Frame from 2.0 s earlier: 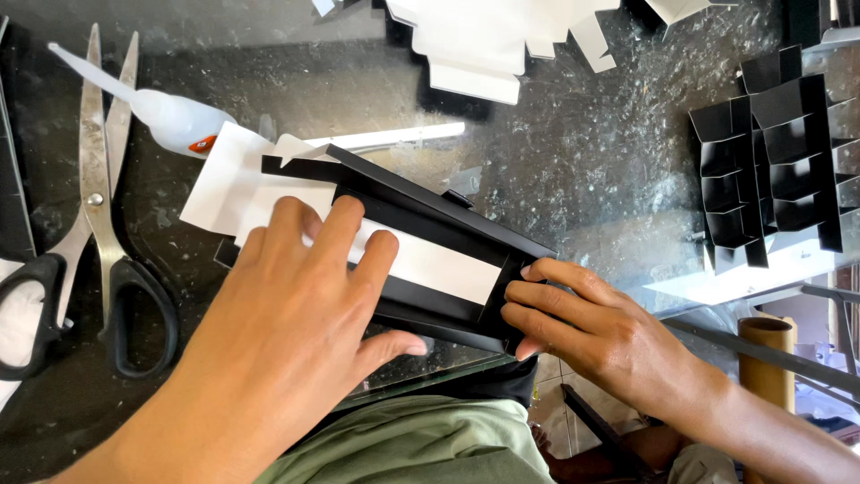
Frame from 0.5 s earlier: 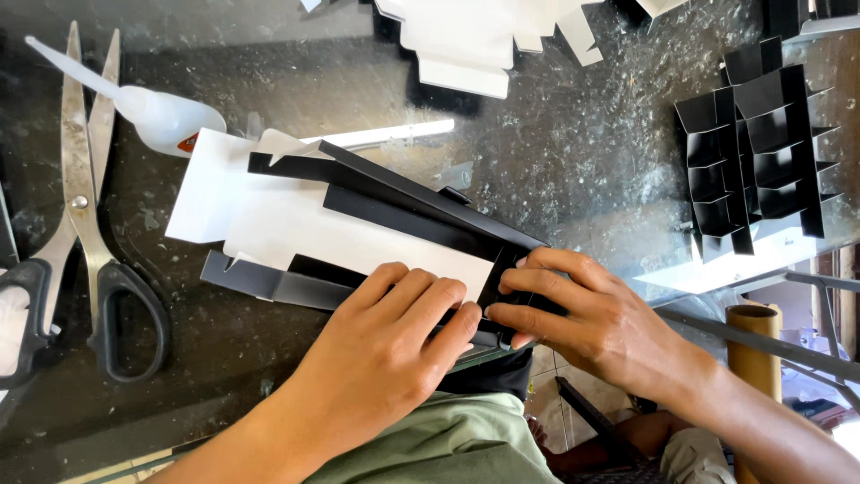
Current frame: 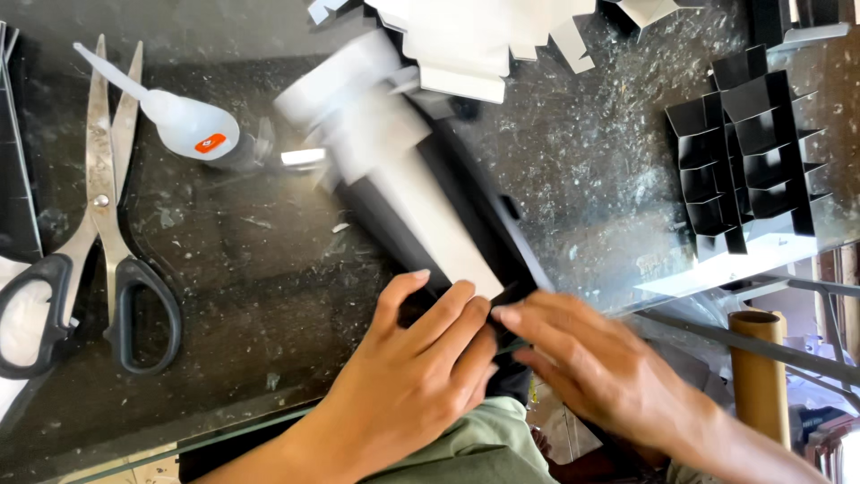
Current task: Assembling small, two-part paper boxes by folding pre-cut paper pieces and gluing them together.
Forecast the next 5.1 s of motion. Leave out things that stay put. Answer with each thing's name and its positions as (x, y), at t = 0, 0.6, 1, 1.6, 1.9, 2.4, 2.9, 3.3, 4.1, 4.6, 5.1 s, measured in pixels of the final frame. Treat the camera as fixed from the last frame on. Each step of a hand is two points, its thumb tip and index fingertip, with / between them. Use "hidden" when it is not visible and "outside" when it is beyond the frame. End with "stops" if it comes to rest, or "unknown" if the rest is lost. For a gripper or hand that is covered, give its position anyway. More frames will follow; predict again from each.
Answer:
black paper box tray with white inside: (427, 222) (459, 207) (467, 208) (471, 213) (472, 212) (472, 210) (442, 240) (401, 285) (403, 295) (396, 313) (380, 318)
left hand: (486, 352)/(477, 333) (441, 352)/(407, 364) (445, 360)/(421, 325) (433, 344)/(427, 338) (445, 345)/(418, 341) (441, 358)/(426, 325) (464, 437)/(433, 366) (366, 232)/(371, 186) (354, 256)/(387, 183) (356, 283)/(392, 191) (360, 239)/(354, 212)
right hand: (521, 361)/(510, 313) (482, 327)/(429, 268) (483, 357)/(440, 279) (468, 348)/(465, 318) (463, 331)/(474, 331) (476, 343)/(456, 305) (469, 224)/(517, 148) (437, 253)/(440, 192) (447, 221)/(454, 149) (441, 229)/(444, 165) (465, 237)/(444, 221)

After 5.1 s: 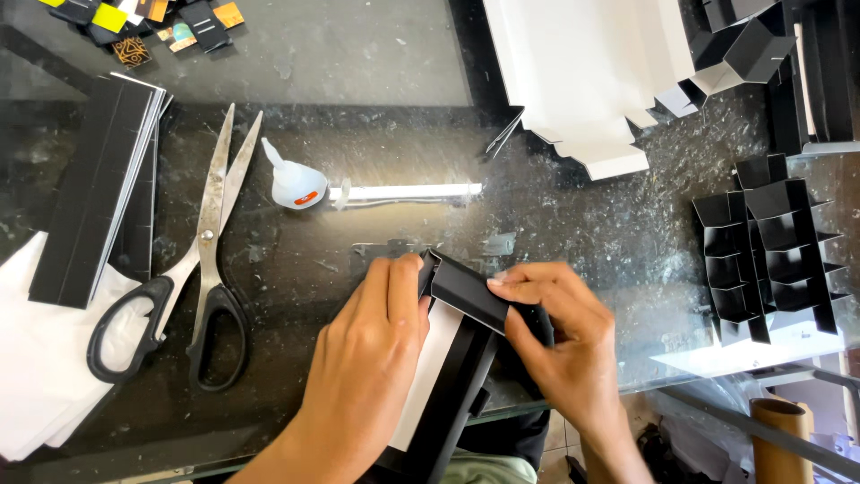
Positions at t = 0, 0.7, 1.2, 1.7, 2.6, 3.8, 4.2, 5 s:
black paper box tray with white inside: (427, 370) (380, 337) (374, 334) (373, 323) (383, 322) (380, 327) (380, 329) (432, 325)
left hand: (416, 295)/(416, 272) (437, 294)/(462, 283) (441, 401)/(449, 380) (436, 393)/(439, 387) (350, 382)/(337, 331) (461, 427)/(430, 367) (446, 410)/(440, 391) (461, 442)/(460, 436)
right hand: (509, 304)/(492, 288) (517, 378)/(478, 346) (502, 372)/(467, 349) (468, 365)/(467, 371) (497, 381)/(459, 362) (491, 389)/(447, 352) (486, 381)/(465, 367) outside/(467, 427)

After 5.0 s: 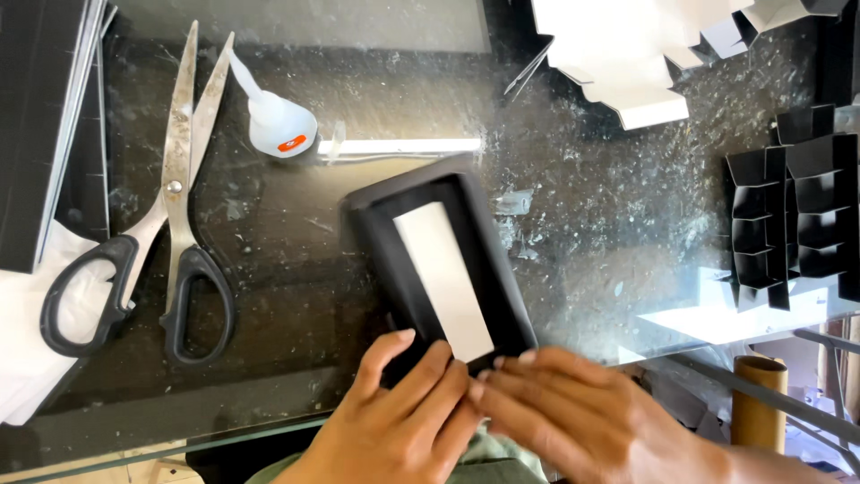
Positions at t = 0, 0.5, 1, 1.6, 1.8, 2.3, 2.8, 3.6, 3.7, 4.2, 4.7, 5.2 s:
black paper box tray with white inside: (441, 280) (487, 307) (495, 296) (528, 287) (514, 286) (497, 284) (531, 264) outside outside outside stops
flat white die-cut box blank: (629, 38) (629, 38) (629, 38) (629, 38) (629, 38) (629, 38) (629, 38) (629, 38) (629, 38) (629, 38) outside outside
left hand: (473, 406)/(469, 398) (454, 421)/(439, 393) (450, 384)/(444, 366) (448, 390)/(457, 355) (442, 388)/(455, 363) (448, 393)/(443, 344) (462, 422)/(464, 387) (394, 318)/(398, 291) (396, 317)/(400, 292) (409, 327)/(416, 316) (410, 336)/(411, 335) (411, 337)/(409, 336)
right hand: outside/(479, 390) (530, 325)/(525, 265) (495, 384)/(509, 292) (440, 419)/(460, 335) (443, 389)/(473, 358) (456, 393)/(472, 361) (519, 367)/(486, 330) outside outside (669, 140)/(655, 77) (677, 114)/(651, 90) outside

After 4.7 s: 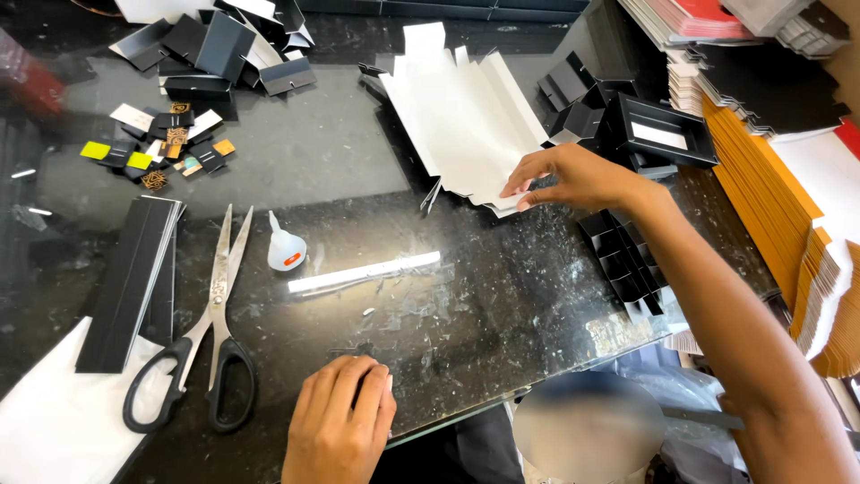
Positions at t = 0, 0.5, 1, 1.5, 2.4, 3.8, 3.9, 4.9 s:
flat white die-cut box blank: (464, 124) (518, 72) (534, 138) (469, 322) (452, 341) (445, 334) stops
left hand: (382, 375)/(384, 377) (384, 380)/(383, 382) (378, 380)/(378, 357) (354, 396)/(370, 373) (382, 395)/(364, 378) (385, 361)/(367, 330) (385, 361)/(363, 322) (385, 359)/(359, 294)
right hand: (523, 207)/(505, 197) (576, 63)/(586, 49) (609, 260)/(598, 274) (615, 374)/(573, 367) (453, 391)/(423, 355) (450, 375)/(412, 344) (447, 370)/(411, 342) (448, 368)/(413, 348)

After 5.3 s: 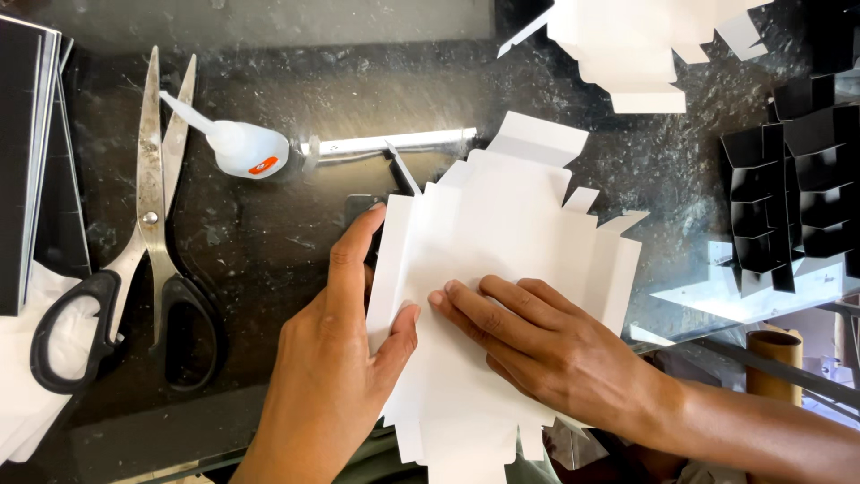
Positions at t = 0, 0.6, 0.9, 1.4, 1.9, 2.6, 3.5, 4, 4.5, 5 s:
flat white die-cut box blank: (492, 296) (493, 297) (494, 309) (496, 306) (497, 302) (505, 313) (497, 306) (494, 308) (498, 302) (498, 309)
left hand: (408, 313)/(374, 216) (410, 311)/(380, 223) (408, 315)/(370, 218) (409, 311)/(382, 219) (408, 312)/(380, 219) (424, 326)/(395, 242) (406, 331)/(380, 237) (404, 334)/(382, 243) (410, 331)/(396, 242) (412, 336)/(387, 243)

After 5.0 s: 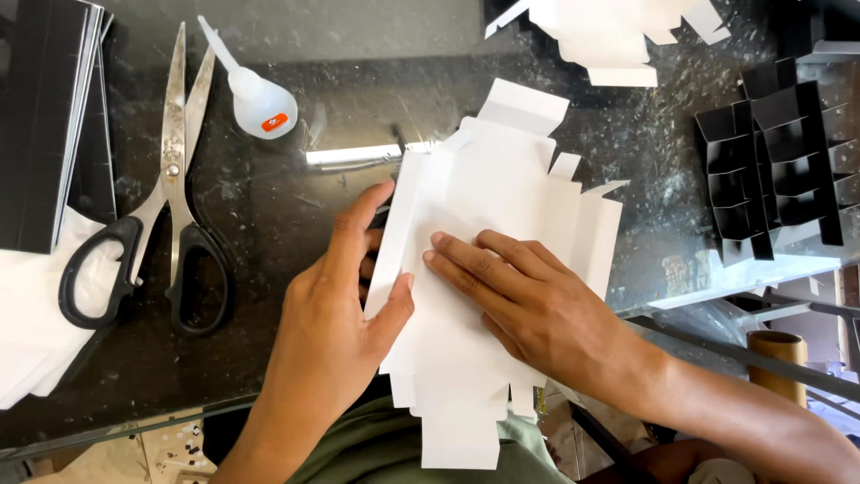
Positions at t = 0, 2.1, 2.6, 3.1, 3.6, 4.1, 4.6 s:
small white and black card piece: hidden hidden hidden outside (386, 436) outside outside
left hand: (409, 281)/(386, 190) outside outside outside (344, 438)/(365, 429) outside outside/(388, 479)

